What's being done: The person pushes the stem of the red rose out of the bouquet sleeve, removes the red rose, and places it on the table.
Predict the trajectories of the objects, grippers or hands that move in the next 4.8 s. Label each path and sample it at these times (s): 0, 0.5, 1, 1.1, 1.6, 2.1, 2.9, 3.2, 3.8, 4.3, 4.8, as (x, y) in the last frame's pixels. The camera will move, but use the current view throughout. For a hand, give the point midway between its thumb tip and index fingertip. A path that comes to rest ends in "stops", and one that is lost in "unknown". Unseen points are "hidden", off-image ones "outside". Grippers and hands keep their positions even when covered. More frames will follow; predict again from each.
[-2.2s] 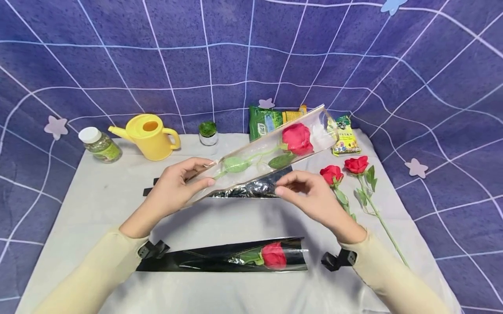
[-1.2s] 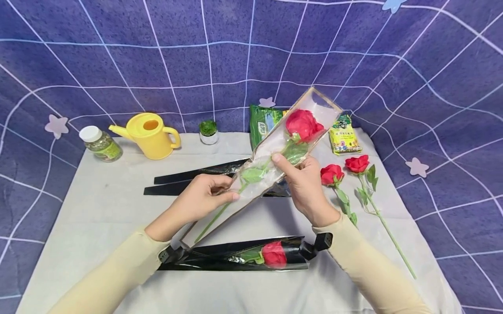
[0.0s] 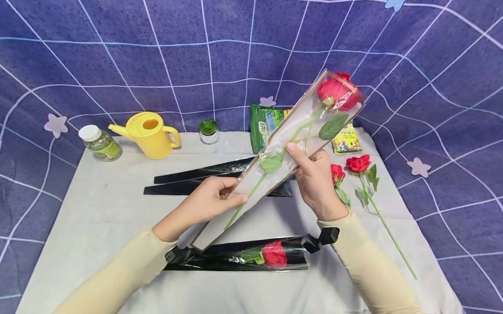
white translucent bouquet sleeve: (277, 160) (269, 164) (268, 166) (269, 165) (277, 159) (270, 164) (274, 162) (272, 162) (267, 170) stops
long-stemmed red rose: (295, 137) (295, 141) (299, 140) (301, 137) (309, 130) (304, 129) (319, 126) (314, 131) (326, 122) (344, 119) (340, 122)
left hand: (234, 199) (237, 192) (236, 195) (233, 199) (229, 199) (230, 198) (226, 201) (225, 202) (241, 194) (234, 197) (245, 189)
right hand: (285, 139) (278, 147) (273, 154) (277, 150) (288, 139) (271, 153) (282, 144) (281, 148) (267, 160) (276, 153) (273, 155)

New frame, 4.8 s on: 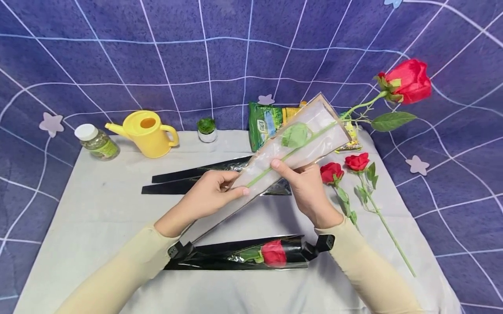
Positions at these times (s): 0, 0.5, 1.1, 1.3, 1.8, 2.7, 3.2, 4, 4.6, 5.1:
white translucent bouquet sleeve: (266, 167) (260, 172) (258, 176) (257, 176) (251, 181) (233, 196) (229, 197) (223, 196) stops
long-stemmed red rose: (340, 120) (342, 129) (332, 132) (329, 135) (327, 142) (414, 182) (330, 202) (336, 199) (326, 202) (326, 202)
left hand: (243, 188) (233, 192) (226, 195) (225, 197) (218, 198) (213, 200) (214, 193) (214, 202) (214, 247) (213, 254)
right hand: (272, 154) (304, 158) (345, 132) (348, 130) (348, 128) (414, 158) (319, 186) (323, 182) (290, 212) (257, 252)

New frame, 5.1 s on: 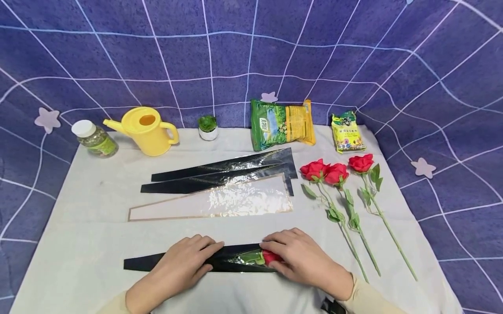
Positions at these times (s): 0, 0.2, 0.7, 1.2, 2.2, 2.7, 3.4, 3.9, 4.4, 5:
black bouquet sleeve: (225, 259) (225, 257) (229, 214) (235, 177) (259, 172) (257, 175) (257, 174) (257, 180) (257, 176) (255, 175)
short-stemmed red rose: (255, 257) (257, 255) (270, 209) (270, 160) (299, 143) (294, 142) (299, 143) (305, 147) (314, 138) (306, 135)
left hand: (214, 257) (214, 252) (221, 211) (222, 179) (232, 203) (236, 206) (231, 204) (239, 203) (227, 208) (236, 199)
right hand: (259, 255) (262, 250) (279, 204) (263, 207) (285, 161) (272, 168) (275, 170) (259, 184) (270, 175) (274, 172)

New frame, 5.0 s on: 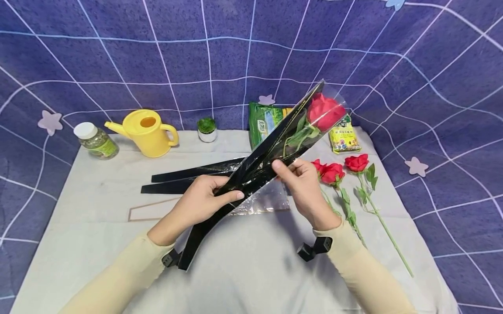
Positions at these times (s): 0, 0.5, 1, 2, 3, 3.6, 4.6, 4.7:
black bouquet sleeve: (253, 174) (253, 177) (251, 182) (248, 180) (249, 184) (249, 176) stops
short-stemmed red rose: (302, 134) (302, 136) (303, 139) (300, 138) (300, 141) (310, 128) (304, 131) (304, 132)
left hand: (235, 196) (240, 197) (237, 201) (240, 192) (236, 192) (226, 194) (246, 183) (246, 183)
right hand: (272, 170) (279, 167) (268, 181) (269, 172) (267, 174) (281, 160) (281, 159) (278, 163)

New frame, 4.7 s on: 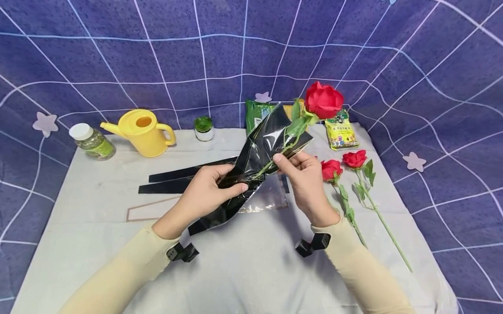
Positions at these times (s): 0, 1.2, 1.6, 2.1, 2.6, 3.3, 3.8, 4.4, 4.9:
black bouquet sleeve: (248, 175) (249, 174) (245, 172) (247, 171) (237, 180) (227, 212) (229, 218) (229, 222) (232, 222)
short-stemmed red rose: (299, 129) (310, 124) (310, 131) (305, 139) (340, 133) (339, 185) (306, 204) stops
left hand: (242, 181) (245, 185) (238, 187) (236, 189) (225, 199) (204, 225) (208, 228) (211, 231) (209, 234)
right hand: (273, 161) (277, 156) (313, 136) (306, 139) (341, 133) (332, 177) (302, 199) (308, 188) (280, 201)

